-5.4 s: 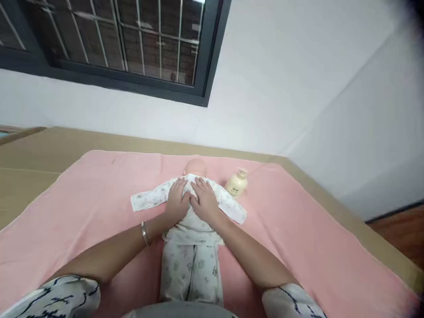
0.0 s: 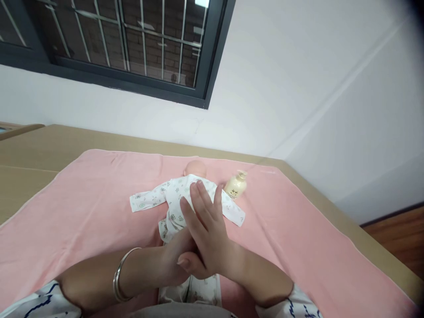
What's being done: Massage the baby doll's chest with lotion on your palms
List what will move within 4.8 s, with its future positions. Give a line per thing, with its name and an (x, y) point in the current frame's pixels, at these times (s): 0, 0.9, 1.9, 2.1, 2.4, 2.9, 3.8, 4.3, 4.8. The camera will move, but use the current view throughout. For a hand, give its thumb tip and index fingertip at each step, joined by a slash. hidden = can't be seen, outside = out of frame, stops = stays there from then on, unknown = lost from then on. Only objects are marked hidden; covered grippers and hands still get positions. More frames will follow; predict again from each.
baby doll in white patterned pajamas: (180, 217) (191, 224) stops
right hand: (176, 259)/(186, 200) (190, 202)/(182, 189) (196, 189)/(199, 178) (192, 198)/(186, 186) (199, 186)/(201, 177) (197, 194)/(198, 181) (201, 185)/(203, 177) (200, 184)/(203, 176) (195, 188)/(197, 179)

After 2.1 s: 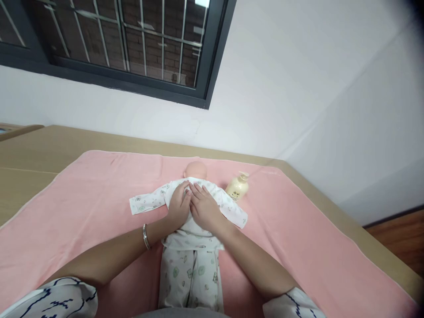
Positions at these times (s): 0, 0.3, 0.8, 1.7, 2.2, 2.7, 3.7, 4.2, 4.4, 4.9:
left hand: (189, 191)/(190, 182) (189, 196)/(192, 184) (191, 192)/(190, 180) (193, 198)/(193, 184) (193, 198)/(197, 186) (191, 190)/(190, 180) (195, 200)/(198, 189) (196, 200)/(197, 187) (194, 195)/(195, 184) (192, 193)/(192, 182)
right hand: (192, 200)/(187, 188) (199, 188)/(202, 178) (197, 195)/(199, 182) (201, 187)/(204, 178) (201, 186)/(203, 178) (196, 189)/(197, 180) (201, 186)/(203, 178) (201, 184)/(204, 178) (201, 188)/(204, 179) (204, 185)/(203, 177)

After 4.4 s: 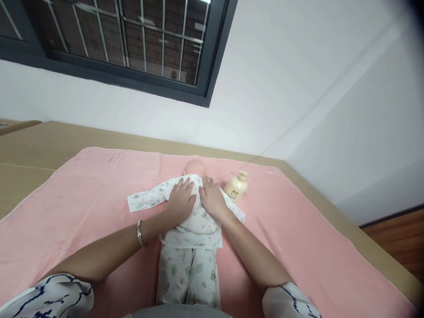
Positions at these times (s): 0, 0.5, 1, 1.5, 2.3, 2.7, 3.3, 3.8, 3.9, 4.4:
left hand: (193, 193)/(194, 183) (191, 191)/(192, 181) (189, 188)/(189, 177) (191, 189)/(192, 180) (194, 193)/(193, 181) (193, 192)/(193, 181) (191, 192)/(194, 181) (188, 188)/(191, 179) stops
right hand: (201, 187)/(203, 178) (203, 184)/(202, 176) (194, 196)/(195, 184) (199, 189)/(200, 180) (199, 187)/(202, 177) (198, 190)/(198, 180) (198, 186)/(198, 178) (200, 190)/(197, 185) (200, 186)/(198, 176) (191, 192)/(190, 179)

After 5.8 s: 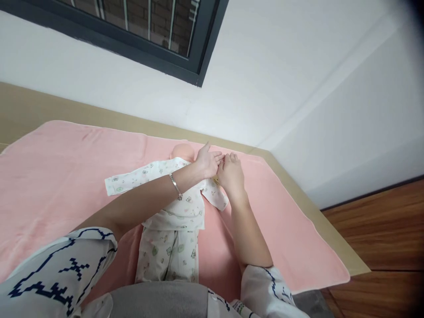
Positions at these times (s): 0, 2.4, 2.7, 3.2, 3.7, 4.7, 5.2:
left hand: (209, 141)/(223, 151) (184, 186)/(202, 177) (184, 178)/(194, 171) (171, 167)/(174, 158) (171, 168)/(174, 159) (174, 174)/(178, 163) (177, 174)/(176, 162)
right hand: (224, 161)/(224, 154) (166, 232)/(181, 177) (191, 167)/(204, 141) (175, 174)/(172, 163) (176, 173)/(177, 162) (187, 168)/(189, 161) (184, 171)/(185, 165)

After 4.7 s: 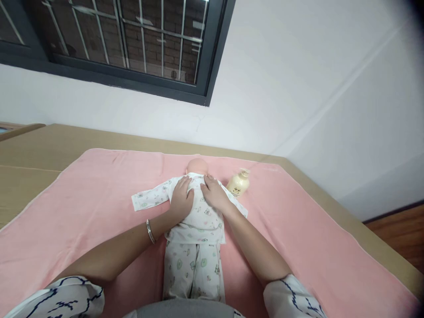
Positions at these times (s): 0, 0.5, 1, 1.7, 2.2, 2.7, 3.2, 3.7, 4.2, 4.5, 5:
left hand: (191, 189)/(193, 178) (193, 188)/(192, 177) (193, 187)/(193, 177) (196, 193)/(198, 181) (193, 189)/(193, 178) (193, 185)/(191, 176) (196, 192)/(197, 181) (197, 195)/(200, 185) (193, 187)/(195, 177) (194, 188)/(195, 178) (194, 192)/(197, 181)
right hand: (202, 183)/(203, 175) (200, 185)/(200, 180) (199, 190)/(197, 183) (203, 181)/(206, 174) (201, 184)/(203, 176) (197, 190)/(200, 180) (201, 183)/(203, 176) (202, 180)/(206, 176) (199, 186)/(199, 179) stops

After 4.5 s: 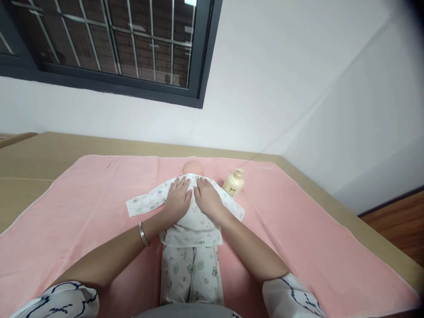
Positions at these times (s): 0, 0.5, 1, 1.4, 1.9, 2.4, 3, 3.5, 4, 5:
left hand: (189, 190)/(190, 180) (190, 194)/(192, 183) (189, 193)/(191, 181) (190, 193)/(191, 181) (188, 189)/(190, 179) (189, 192)/(192, 180) (186, 190)/(185, 178) (186, 189)/(184, 179) (186, 190)/(185, 179) (215, 164)/(228, 165)
right hand: (196, 187)/(196, 180) (196, 187)/(195, 179) (196, 190)/(194, 181) (195, 186)/(193, 179) (193, 191)/(192, 182) (194, 191)/(194, 183) (198, 184)/(196, 171) (190, 190)/(189, 179) (190, 192)/(188, 181) (230, 166)/(235, 161)

